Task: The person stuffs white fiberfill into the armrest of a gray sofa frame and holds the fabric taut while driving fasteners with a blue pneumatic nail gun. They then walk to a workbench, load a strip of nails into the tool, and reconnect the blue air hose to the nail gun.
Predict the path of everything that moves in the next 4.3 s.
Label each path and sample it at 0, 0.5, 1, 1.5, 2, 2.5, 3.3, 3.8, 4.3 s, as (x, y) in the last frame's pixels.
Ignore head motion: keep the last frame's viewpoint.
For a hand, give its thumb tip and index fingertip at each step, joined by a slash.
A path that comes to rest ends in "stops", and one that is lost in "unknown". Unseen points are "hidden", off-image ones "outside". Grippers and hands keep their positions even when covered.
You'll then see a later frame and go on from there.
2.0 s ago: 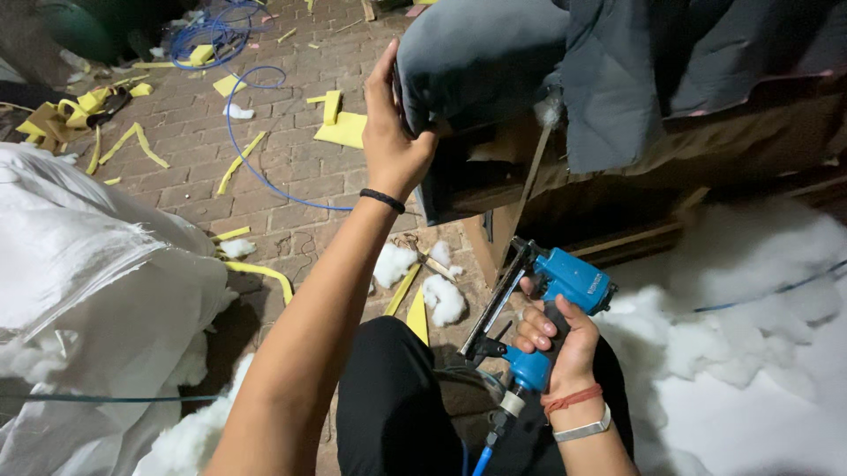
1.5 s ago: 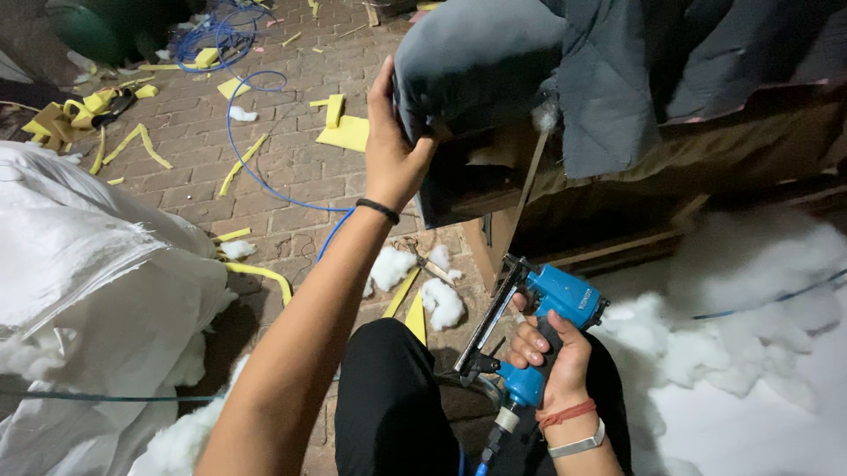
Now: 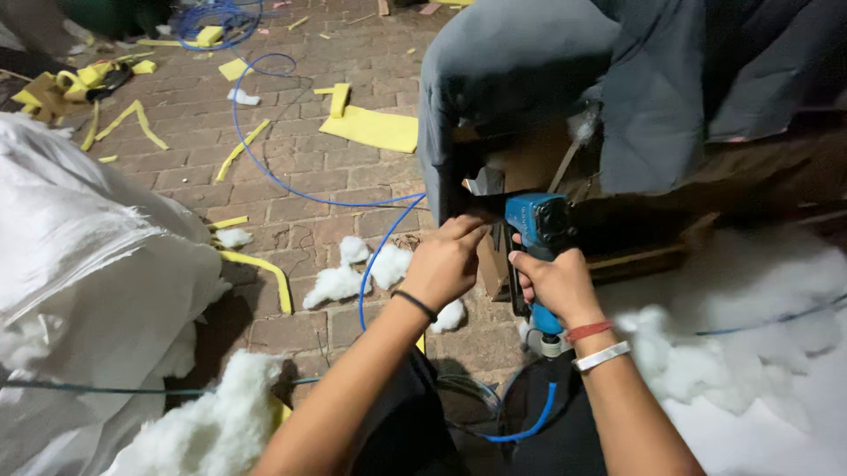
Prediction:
blue pneumatic nail gun: (539, 245) (553, 247) (557, 242) (572, 333) (592, 324) (614, 292) outside outside outside
blue air hose: (536, 426) (550, 426) (545, 433) (491, 457) (501, 451) (333, 270) hidden outside outside
left hand: (469, 254)/(483, 230) (441, 254)/(452, 244) (445, 264)/(454, 252) (497, 280)/(518, 248) (503, 236)/(499, 232) (507, 245)/(502, 221) (60, 424)/(126, 377) outside outside
right hand: (513, 254)/(511, 245) (528, 255)/(526, 246) (533, 252)/(530, 249) (560, 327)/(553, 309) (573, 326)/(563, 297) (575, 309)/(561, 264) unknown

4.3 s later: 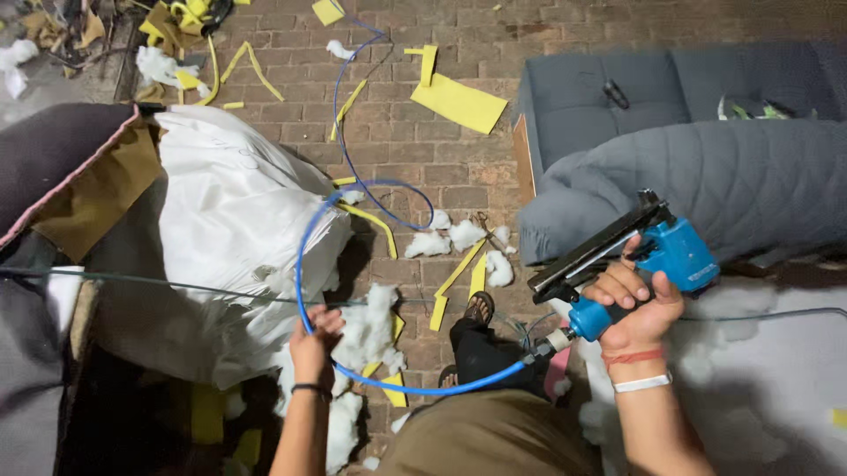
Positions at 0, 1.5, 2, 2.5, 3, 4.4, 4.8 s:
blue pneumatic nail gun: (635, 267) (555, 36) (539, 2) (550, 10) (430, 34) (355, 88) (387, 89)
blue air hose: (304, 311) (274, 50) outside outside outside outside outside
left hand: (328, 333)/(323, 307) (279, 42)/(283, 39) outside outside outside (501, 51)/(509, 68) (456, 60)/(460, 83)
right hand: (668, 276)/(638, 252) (564, 38)/(557, 28) (548, 4)/outside (556, 14)/(567, 4) (419, 33)/(448, 42) (347, 87)/(370, 102) (381, 89)/(405, 102)

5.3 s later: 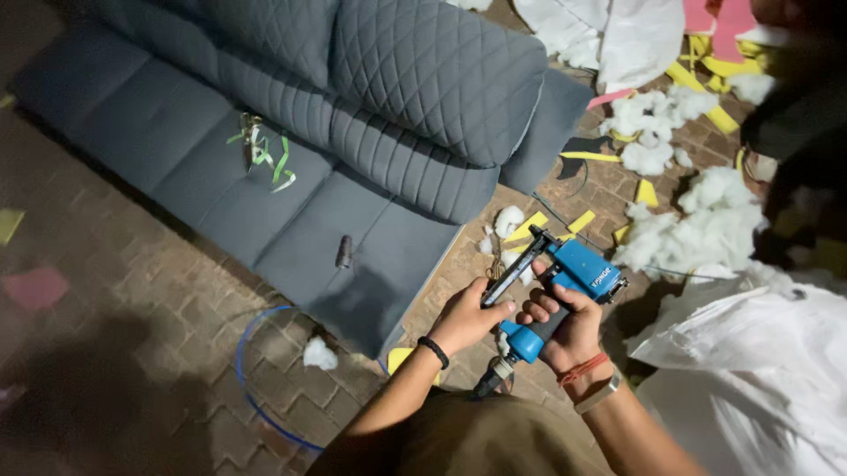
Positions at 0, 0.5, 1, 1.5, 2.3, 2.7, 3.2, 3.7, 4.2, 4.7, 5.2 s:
blue pneumatic nail gun: (556, 288) (500, 326) (505, 376) (514, 383) (571, 432) (577, 465) (559, 417) (553, 388) (511, 388) (461, 385) (399, 362)
blue air hose: (242, 377) (202, 360) (238, 337) (238, 388) (239, 440) (272, 440) (249, 464) outside outside (166, 450) (231, 326)
left hand: (512, 305)/(494, 299) (471, 341)/(456, 323) (469, 375)/(462, 361) (473, 377)/(467, 354) (527, 468)/(521, 429) outside (518, 452)/(522, 436) (506, 405)/(510, 442) (468, 382)/(486, 416) (417, 375)/(433, 408) (370, 342)/(375, 365)
right hand: (557, 286)/(535, 266) (497, 333)/(489, 331) (502, 376)/(494, 377) (503, 393)/(496, 388) (574, 423)/(567, 422) (580, 456)/(567, 440) (557, 422)/(549, 425) (553, 398)/(540, 393) (511, 399)/(500, 400) (454, 406)/(446, 393) (389, 364)/(385, 370)

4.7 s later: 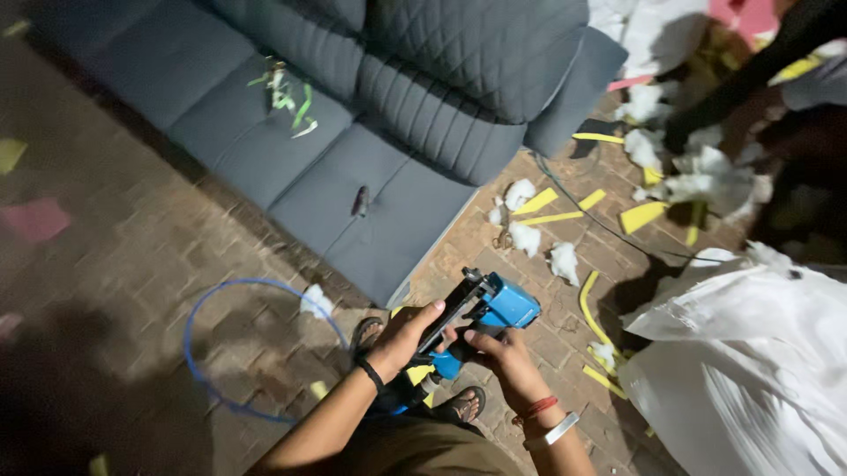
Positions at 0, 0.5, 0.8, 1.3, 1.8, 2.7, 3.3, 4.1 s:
blue pneumatic nail gun: (479, 317) (410, 302) (420, 321) (440, 349) (470, 343) (436, 295) outside outside
blue air hose: (189, 346) (240, 240) (237, 222) (258, 202) (239, 292) outside outside outside
dark gray thread spool: (360, 201) (360, 201) (360, 201) (364, 223) (371, 255) (276, 335) outside outside
left hand: (438, 304)/(449, 338) (384, 283)/(386, 306) (368, 263)/(372, 273) (384, 253)/(384, 241) (376, 288)/(374, 277) (274, 331)/(282, 310) outside outside
right hand: (471, 335)/(462, 327) (402, 304)/(396, 312) (417, 309)/(408, 325) (443, 324)/(444, 334) (460, 326)/(457, 332) (447, 298)/(437, 295) outside outside

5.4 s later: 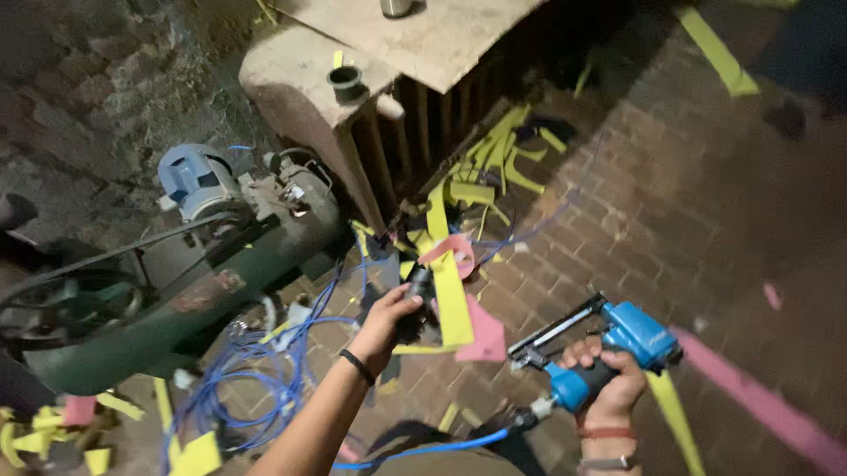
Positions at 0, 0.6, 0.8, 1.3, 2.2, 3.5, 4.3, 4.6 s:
blue pneumatic nail gun: (602, 350) (591, 145) (582, 87) (466, 13) (438, 38) stops
blue air hose: (430, 450) (487, 304) (487, 262) (493, 169) (481, 244) stops
dark gray thread spool: (414, 301) (441, 172) (443, 132) (440, 69) (464, 21) (397, 79) (392, 34) (423, 15)
left hand: (419, 302)/(426, 289) (439, 170)/(443, 170) (441, 135)/(441, 135) (436, 79)/(425, 85) (463, 29)/(433, 47) (389, 94)/(389, 97) (404, 55)/(391, 66) (422, 42)/(408, 48)
right hand: (610, 358)/(599, 356) (594, 152)/(585, 160) (581, 93)/(576, 102) (460, 30)/(463, 36) (459, 38)/(453, 46) (394, 53)/(371, 46) (419, 88)/(422, 95) (391, 49)/(389, 54)

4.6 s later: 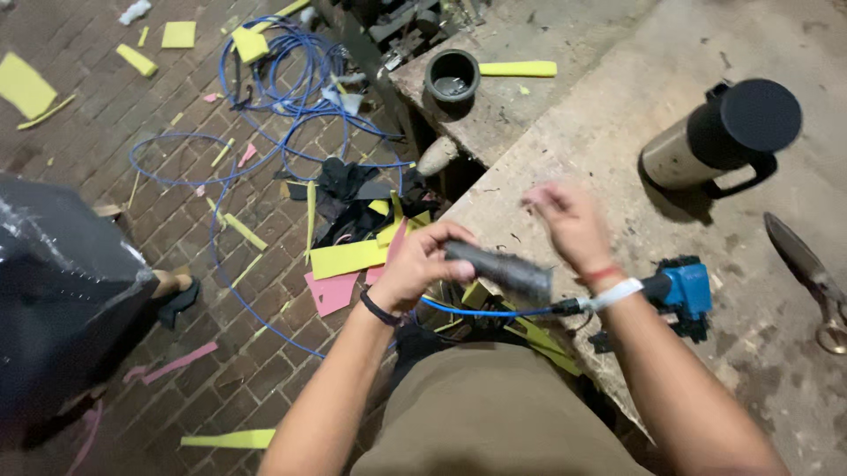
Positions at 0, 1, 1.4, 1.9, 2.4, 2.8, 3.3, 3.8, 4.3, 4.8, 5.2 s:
dark gray thread spool: (500, 270) (536, 316) (662, 338) (778, 401) (757, 372) (748, 367) (748, 367) (748, 367) hidden hidden hidden
left hand: (471, 266)/(470, 240) (514, 315)/(519, 292) (601, 322)/(604, 302) (579, 347)/(583, 331) (524, 319)/(523, 306) (489, 305)/(488, 292) (391, 337)/(389, 320) (334, 364)/(328, 355) (277, 418)/(264, 412) (239, 459)/(218, 453) (258, 441)/(243, 439)
right hand: (519, 212)/(517, 209) (549, 299)/(546, 295) (639, 352)/(627, 337) (759, 380)/(758, 392) (731, 385)/(764, 395) (667, 322)/(681, 320) (482, 273)/(483, 268) (417, 313)/(418, 305) (331, 391)/(330, 376) (293, 423)/(295, 405) (307, 433)/(312, 414)

